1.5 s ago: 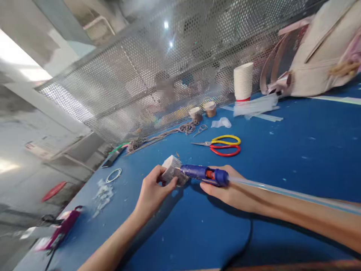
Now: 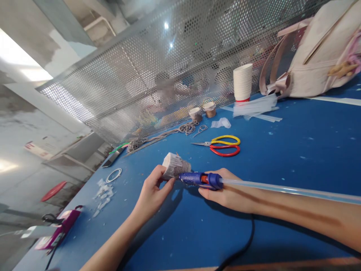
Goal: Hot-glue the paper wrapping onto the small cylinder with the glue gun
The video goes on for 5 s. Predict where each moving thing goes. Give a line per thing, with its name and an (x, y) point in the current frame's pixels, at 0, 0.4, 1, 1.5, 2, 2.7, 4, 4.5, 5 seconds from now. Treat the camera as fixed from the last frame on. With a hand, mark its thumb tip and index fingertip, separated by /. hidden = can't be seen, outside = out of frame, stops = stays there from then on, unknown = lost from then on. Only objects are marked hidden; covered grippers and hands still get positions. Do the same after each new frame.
small wrapped paper cup: (177, 166) (176, 166) (176, 166) (175, 166) (174, 166) (173, 171) (171, 170) (168, 170) (168, 170)
blue hot glue gun: (200, 180) (201, 179) (200, 180) (201, 180) (202, 179) (203, 178) (208, 170) (215, 161) (209, 145)
left hand: (142, 180)/(142, 182) (142, 179)/(142, 182) (142, 179)/(141, 182) (141, 178)/(140, 181) (139, 177)/(137, 183) (142, 182)/(139, 187) (147, 184)/(145, 176) (125, 187)/(128, 174) (124, 161)/(123, 165)
right hand: (170, 192)/(177, 196) (170, 192)/(178, 196) (170, 193)/(178, 196) (170, 193)/(177, 196) (171, 192)/(178, 195) (171, 191)/(180, 193) (171, 182)/(181, 184) (173, 177)/(190, 181) (173, 163)/(185, 173)

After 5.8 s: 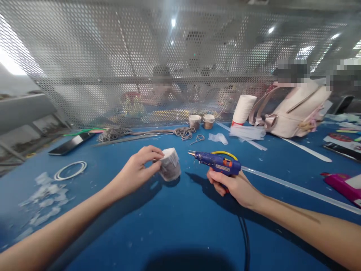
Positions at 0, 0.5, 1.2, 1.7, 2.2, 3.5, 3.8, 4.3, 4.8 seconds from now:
small wrapped paper cup: (170, 164) (150, 152) (149, 154) (146, 161) (146, 163) (149, 163) stops
blue hot glue gun: (218, 163) (178, 161) (177, 166) (172, 172) (171, 173) (172, 170) (173, 170) (174, 169) (176, 167)
left hand: (130, 164)/(134, 168) (111, 155)/(118, 157) (123, 163)/(119, 166) (116, 158)/(111, 165) (118, 164)/(113, 166) (106, 165)/(112, 160) (93, 148)/(92, 139) (119, 167)/(117, 158) (114, 165)/(116, 163)
right hand: (177, 174)/(181, 184) (146, 174)/(151, 180) (146, 178)/(152, 185) (144, 179)/(148, 182) (143, 179)/(150, 181) (144, 176)/(153, 180) (144, 176)/(154, 180) (144, 176)/(153, 183) (145, 175)/(152, 186)

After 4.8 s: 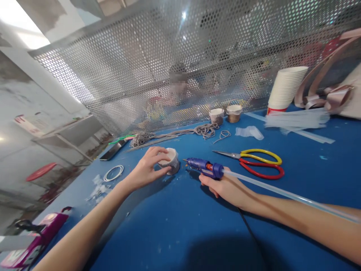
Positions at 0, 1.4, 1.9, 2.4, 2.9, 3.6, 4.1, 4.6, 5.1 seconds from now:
small wrapped paper cup: (170, 161) (173, 163) (175, 168) (180, 165) (184, 167) (182, 164) (182, 165) (181, 164) (181, 162)
blue hot glue gun: (205, 168) (204, 169) (201, 182) (201, 182) (202, 180) (202, 182) (204, 181) stops
left hand: (137, 167)/(139, 165) (135, 166)/(136, 166) (135, 158)/(138, 168) (137, 166)/(139, 178) (142, 169)/(151, 173) (141, 175)/(151, 173) (143, 175)/(150, 174) (142, 175)/(149, 174) (142, 173)/(147, 174)
right hand: (168, 178)/(177, 189) (167, 179)/(177, 187) (165, 192)/(172, 194) (166, 194)/(173, 197) (166, 194)/(174, 197) (167, 194)/(178, 198) (167, 193)/(178, 198) (168, 192)/(180, 196) (169, 197)/(180, 200)

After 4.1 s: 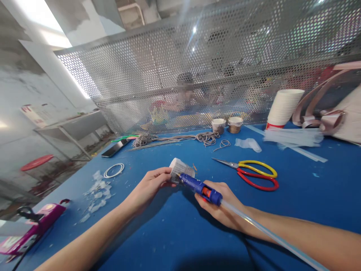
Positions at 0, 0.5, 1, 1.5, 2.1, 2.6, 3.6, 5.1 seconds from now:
small wrapped paper cup: (182, 171) (181, 171) (180, 168) (175, 173) (176, 175) (178, 176) (176, 176) (174, 169)
blue hot glue gun: (201, 189) (202, 189) (202, 191) (205, 187) (207, 184) (206, 186) (208, 182) (211, 179)
left hand: (143, 178)/(150, 178) (142, 178)/(149, 177) (143, 175)/(147, 177) (140, 178)/(139, 181) (143, 186)/(140, 186) (147, 184)/(144, 188) (139, 189)/(143, 180) (134, 173)/(135, 177)
right hand: (165, 198)/(175, 203) (166, 196)/(177, 202) (166, 201)/(177, 205) (169, 197)/(181, 202) (169, 194)/(181, 199) (168, 194)/(177, 199) (169, 189)/(177, 195) (171, 185)/(180, 192)

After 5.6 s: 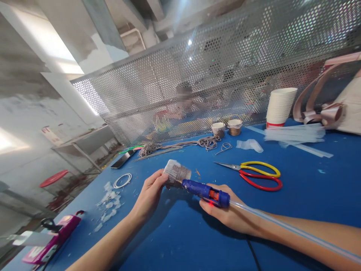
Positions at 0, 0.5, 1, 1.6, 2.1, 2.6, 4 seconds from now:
left hand: (136, 177)/(139, 186) (140, 183)/(144, 186) (138, 182)/(145, 178) (141, 184)/(146, 183) (140, 185)/(146, 182) (143, 186)/(148, 181) (143, 182)/(146, 185)

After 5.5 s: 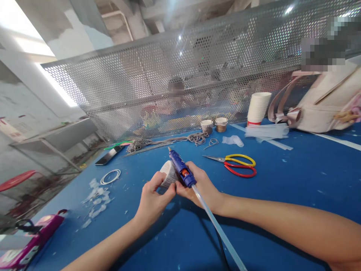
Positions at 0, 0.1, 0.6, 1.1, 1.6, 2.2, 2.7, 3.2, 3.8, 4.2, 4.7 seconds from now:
blue hot glue gun: (182, 169) (183, 169) (183, 169) (182, 176) (202, 171) (212, 173) (208, 176) (206, 177) (203, 181) (201, 183) (200, 183)
left hand: (140, 186)/(138, 192) (140, 188)/(140, 191) (138, 187)/(137, 191) (138, 183)/(135, 184) (139, 182)/(142, 180) (137, 184)/(141, 179) (117, 195)/(127, 185) (122, 198)/(132, 198) (126, 199)/(138, 192) (137, 172)/(136, 161) (130, 172)/(131, 165)
right hand: (146, 187)/(151, 180) (146, 187)/(151, 179) (147, 188)/(152, 182) (143, 187)/(150, 180) (160, 180)/(165, 178) (171, 182)/(177, 182) (170, 183)/(175, 183) (170, 184)/(174, 183) (167, 185)/(172, 185) (167, 186)/(171, 184) (166, 186)/(169, 184)

